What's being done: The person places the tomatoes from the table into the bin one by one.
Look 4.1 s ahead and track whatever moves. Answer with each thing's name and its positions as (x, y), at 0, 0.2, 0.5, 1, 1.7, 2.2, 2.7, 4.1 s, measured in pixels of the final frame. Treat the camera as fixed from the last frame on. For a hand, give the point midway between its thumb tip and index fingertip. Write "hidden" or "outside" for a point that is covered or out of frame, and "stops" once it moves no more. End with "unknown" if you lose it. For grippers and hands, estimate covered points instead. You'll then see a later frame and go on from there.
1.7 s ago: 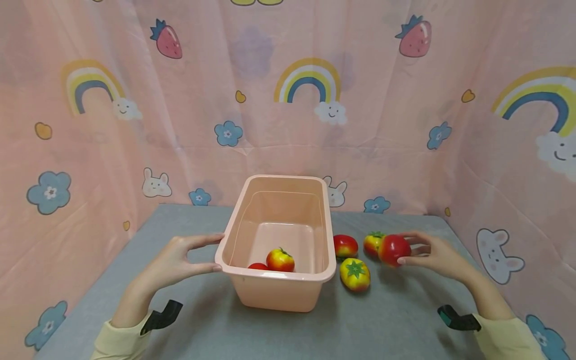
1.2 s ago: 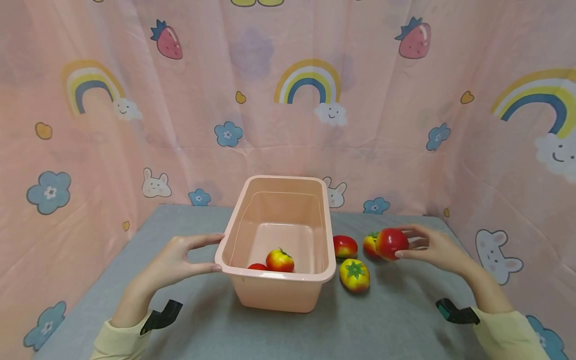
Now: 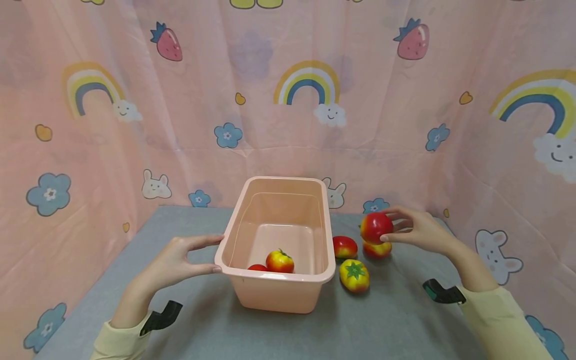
red and yellow tomato: (376, 228) (374, 225) (371, 221) (364, 215) (348, 208) (335, 202) (322, 197) (292, 238)
right hand: (387, 225) (385, 223) (382, 219) (376, 212) (359, 207) (346, 201) (334, 196) (314, 191)

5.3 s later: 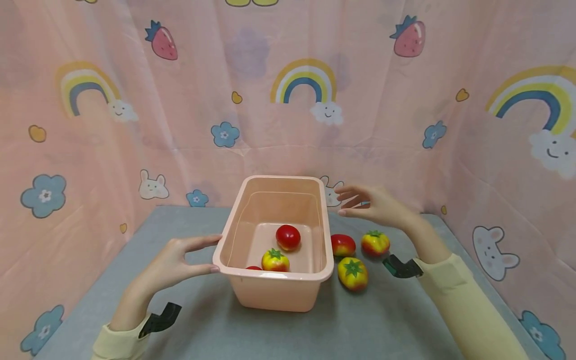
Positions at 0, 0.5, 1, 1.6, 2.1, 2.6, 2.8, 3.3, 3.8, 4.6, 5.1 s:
yellow-topped tomato with green stem: (353, 274) (353, 274) (353, 274) (353, 274) (353, 274) (353, 274) (352, 275) (351, 276) (352, 277) (360, 271) (365, 266)
right hand: (344, 205) (355, 215) (362, 226) (368, 241) (370, 253) (365, 263) (364, 266) (359, 270) (360, 271) (368, 266) (375, 259)

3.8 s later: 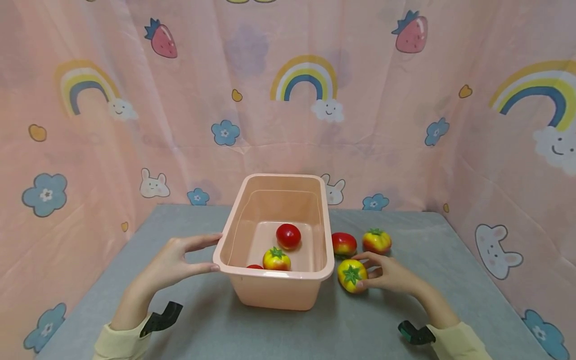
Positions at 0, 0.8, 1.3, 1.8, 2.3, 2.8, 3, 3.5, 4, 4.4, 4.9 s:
yellow-topped tomato with green stem: (353, 276) (361, 270) (366, 265) (370, 259) (370, 249) (367, 237) (365, 232) (356, 222) (346, 215) (339, 212) (331, 206)
right hand: (361, 270) (369, 265) (376, 258) (379, 253) (380, 243) (377, 232) (376, 228) (367, 218) (357, 212) (350, 209) (342, 204)

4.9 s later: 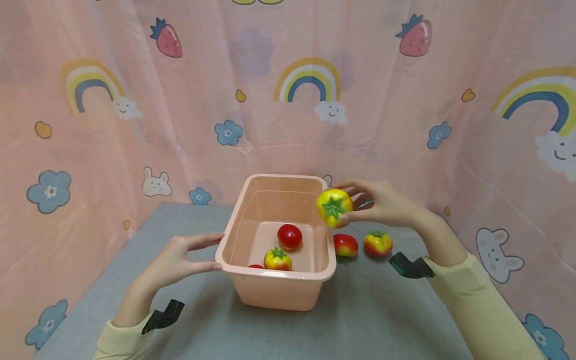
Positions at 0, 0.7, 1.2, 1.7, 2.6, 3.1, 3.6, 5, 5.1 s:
yellow-topped tomato with green stem: (335, 207) (320, 201) (309, 199) (298, 196) (269, 226) stops
right hand: (344, 205) (330, 198) (319, 197) (310, 194) (299, 189) (314, 193) (330, 197) (363, 212) (364, 213)

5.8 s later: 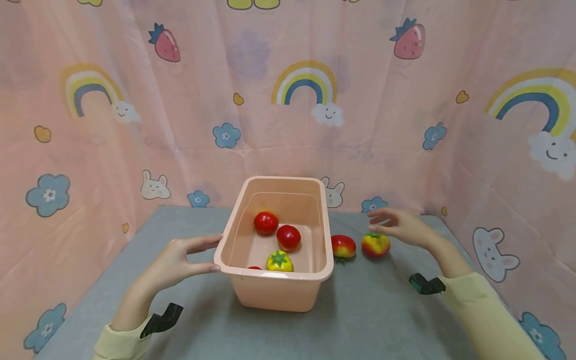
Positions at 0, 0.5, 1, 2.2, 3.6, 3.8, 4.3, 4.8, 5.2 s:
yellow-topped tomato with green stem: (375, 245) (375, 245) (375, 245) (373, 246) (376, 247) (377, 246) (375, 241) (371, 236) (369, 232)
right hand: (376, 223) (384, 227) (389, 231) (384, 240) (386, 240) (386, 239) (386, 236) (382, 231) (380, 227)

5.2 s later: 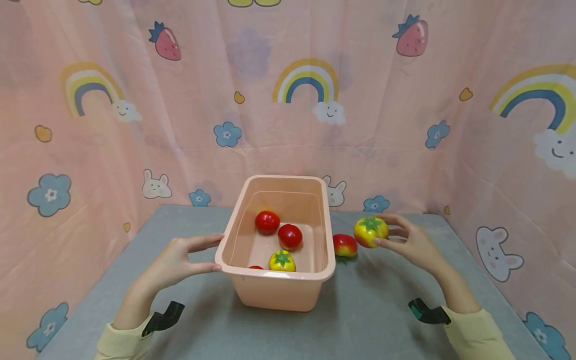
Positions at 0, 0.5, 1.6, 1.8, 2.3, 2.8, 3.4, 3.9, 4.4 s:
yellow-topped tomato with green stem: (371, 232) (368, 226) (351, 210) (346, 208) (330, 203) (317, 200) (301, 266) stops
right hand: (382, 227) (379, 221) (363, 204) (357, 202) (342, 200) (328, 198) (322, 195) (338, 200) (347, 208)

